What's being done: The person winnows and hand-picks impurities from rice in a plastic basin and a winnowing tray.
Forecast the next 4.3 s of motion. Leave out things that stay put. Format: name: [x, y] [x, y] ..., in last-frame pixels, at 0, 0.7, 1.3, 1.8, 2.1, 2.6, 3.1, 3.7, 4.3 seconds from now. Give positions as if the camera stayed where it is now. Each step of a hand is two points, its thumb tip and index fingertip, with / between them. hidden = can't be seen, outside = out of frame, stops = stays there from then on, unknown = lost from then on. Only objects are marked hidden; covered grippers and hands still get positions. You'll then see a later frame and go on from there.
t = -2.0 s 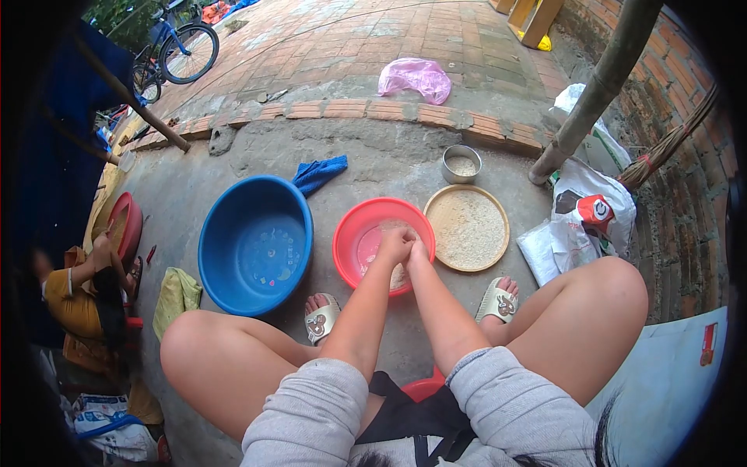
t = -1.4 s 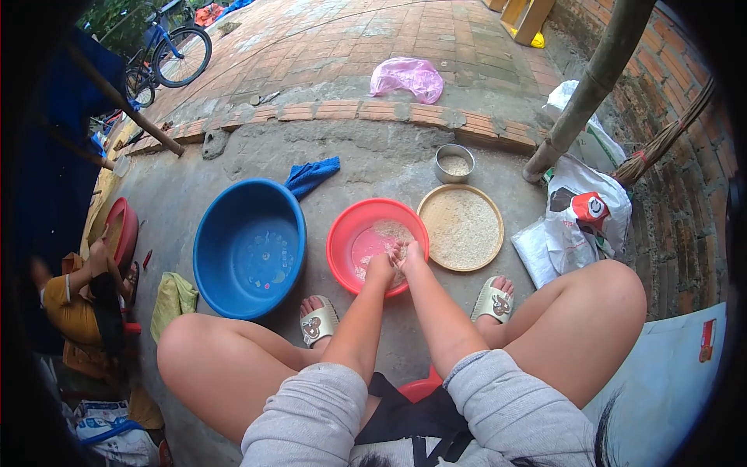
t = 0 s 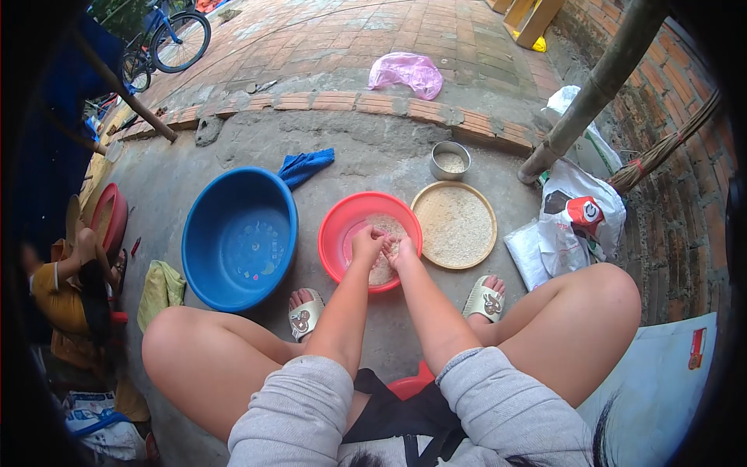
left hand: [383, 239]/[382, 235] [387, 263]/[385, 259] [397, 244]/[397, 240] [396, 244]/[395, 241] [380, 240]/[377, 235] [370, 248]/[369, 248] [367, 270]/[366, 266] [377, 234]/[373, 237] [402, 235]/[396, 221]
right hand: [399, 237]/[391, 236] [398, 239]/[393, 240] [397, 238]/[388, 235] [395, 239]/[389, 236] [397, 243]/[389, 244] [393, 248]/[387, 246] [393, 245]/[387, 243] [393, 224]/[384, 223] [412, 202]/[405, 203]

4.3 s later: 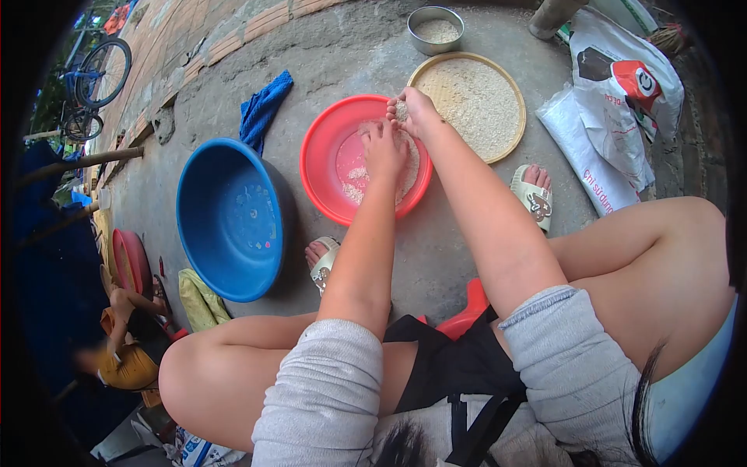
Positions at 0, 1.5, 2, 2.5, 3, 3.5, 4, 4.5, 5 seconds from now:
red plastic basin: [366, 160] [366, 160] [366, 160] [366, 160] [364, 166] [340, 68] [257, 38] [286, 36] [337, 57]
left hand: [403, 141]/[390, 126] [382, 174]/[354, 161] [391, 169]/[363, 152] [393, 167]/[364, 150] [318, 188]/[301, 184] [268, 126]/[262, 112] [137, 131]/[141, 93] [171, 110]/[173, 72] [205, 107]/[212, 66]
right hand: [400, 99]/[390, 102] [383, 126]/[374, 129] outside [418, 62]/[430, 43] [401, 124]/[408, 118] [415, 12]/[425, 7] outside outside [415, 5]/[412, 13]

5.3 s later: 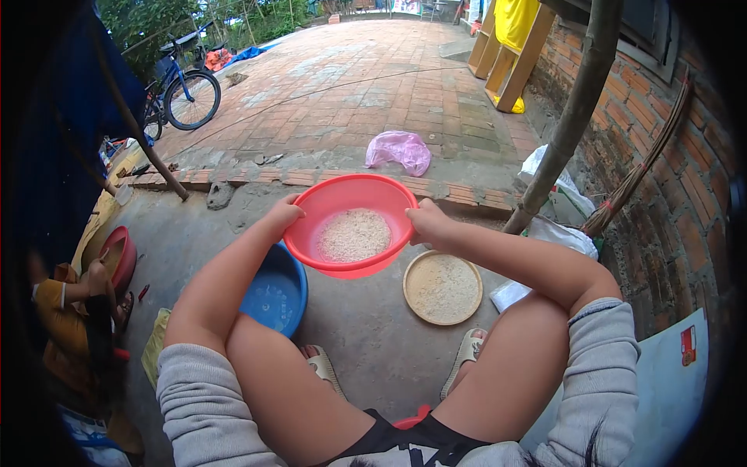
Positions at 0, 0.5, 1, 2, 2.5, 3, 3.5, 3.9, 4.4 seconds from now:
red plastic basin: [350, 225] [373, 197] [365, 194] [356, 195] [358, 186] [362, 205] [367, 218] [359, 211] [378, 210]
left hand: [305, 215]/[312, 200] [317, 193]/[319, 172] [308, 178]/[302, 152] [299, 189]/[297, 173] [302, 174]/[298, 154] [305, 188]/[302, 170] [313, 212]/[315, 204] [308, 207]/[310, 196] [321, 205]/[325, 190]
right hand: [407, 209]/[405, 218] [434, 168]/[433, 169] [425, 171]/[424, 172] [413, 172]/[413, 174] [418, 176]/[418, 176] [418, 183]/[418, 187] [417, 192]/[417, 199] [416, 178]/[416, 185] [428, 187]/[425, 192]

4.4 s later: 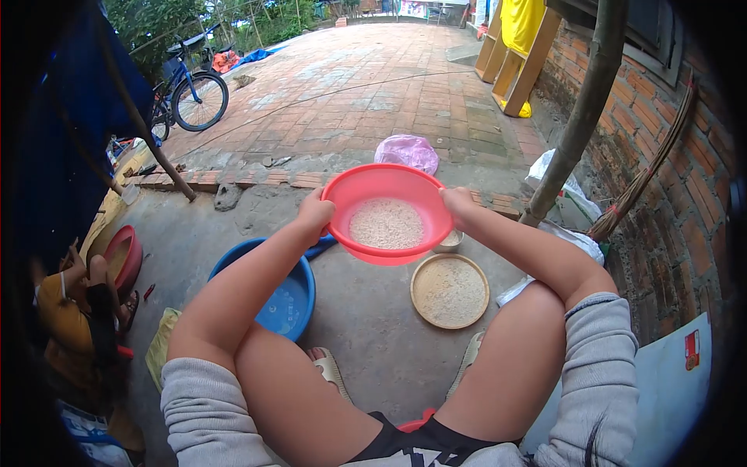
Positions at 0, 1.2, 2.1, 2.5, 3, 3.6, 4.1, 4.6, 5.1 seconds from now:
red plastic basin: [388, 214] [353, 230] [382, 225] [380, 230] [378, 229] [365, 254] [368, 290] [374, 295] [374, 295]
left hand: [331, 208]/[335, 192] [303, 230]/[307, 218] [318, 225]/[317, 215] [319, 226]/[320, 218] [318, 223]/[316, 213] [356, 215]/[342, 190] [346, 238]/[332, 214] [340, 181]/[331, 184] [368, 305]/[365, 312]
right hand: [437, 191]/[434, 196] [410, 211]/[406, 213] [430, 204]/[429, 204] [426, 220]/[424, 220] [423, 207]/[421, 210] [398, 257]/[400, 260] [401, 301]/[412, 291] [373, 324]/[378, 300] [375, 307]/[376, 302]

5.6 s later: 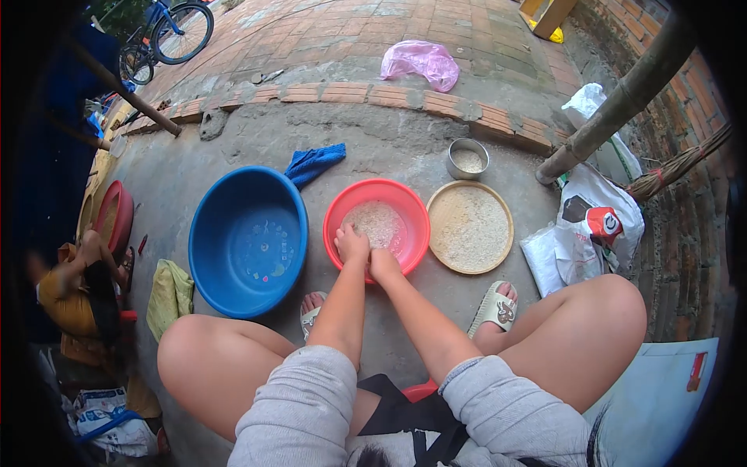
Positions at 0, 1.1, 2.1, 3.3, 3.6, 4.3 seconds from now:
left hand: [359, 233]/[351, 227] [387, 233]/[387, 228] [402, 229]/[404, 225] [410, 233]/[401, 213] [409, 232]/[401, 212] [377, 235]/[381, 238]
right hand: [371, 259]/[371, 260] [404, 238]/[394, 238] [409, 236]/[394, 239] [472, 180]/[466, 176] [458, 159]/[470, 159] [391, 257]/[392, 252]

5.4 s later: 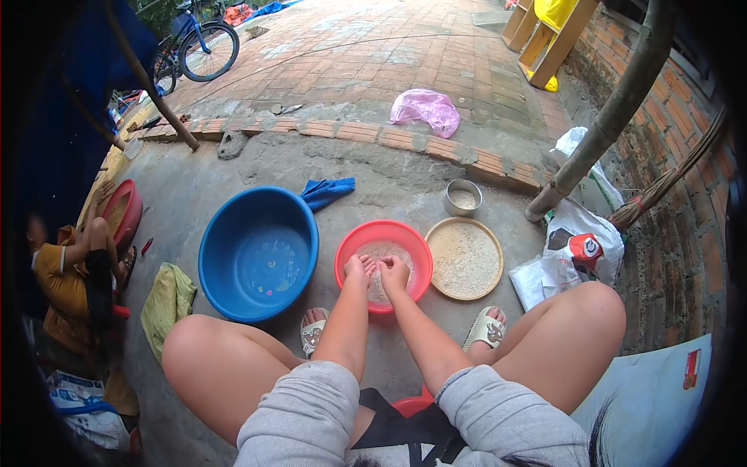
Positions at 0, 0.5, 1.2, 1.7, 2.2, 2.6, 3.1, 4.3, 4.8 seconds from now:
left hand: [357, 257]/[365, 256] [367, 253]/[377, 250] [366, 257]/[374, 255] [368, 256]/[377, 254] [364, 259]/[372, 258] [361, 259]/[373, 261] [366, 256]/[370, 256] [367, 259]/[375, 257] [417, 253]/[411, 259]
right hand: [388, 263]/[387, 261] [394, 285]/[395, 280] [392, 274]/[397, 273] [388, 280]/[392, 279] [371, 261]/[373, 260] [384, 288]/[387, 284] [389, 282]/[390, 279] [388, 251]/[385, 251] [407, 255]/[399, 253]

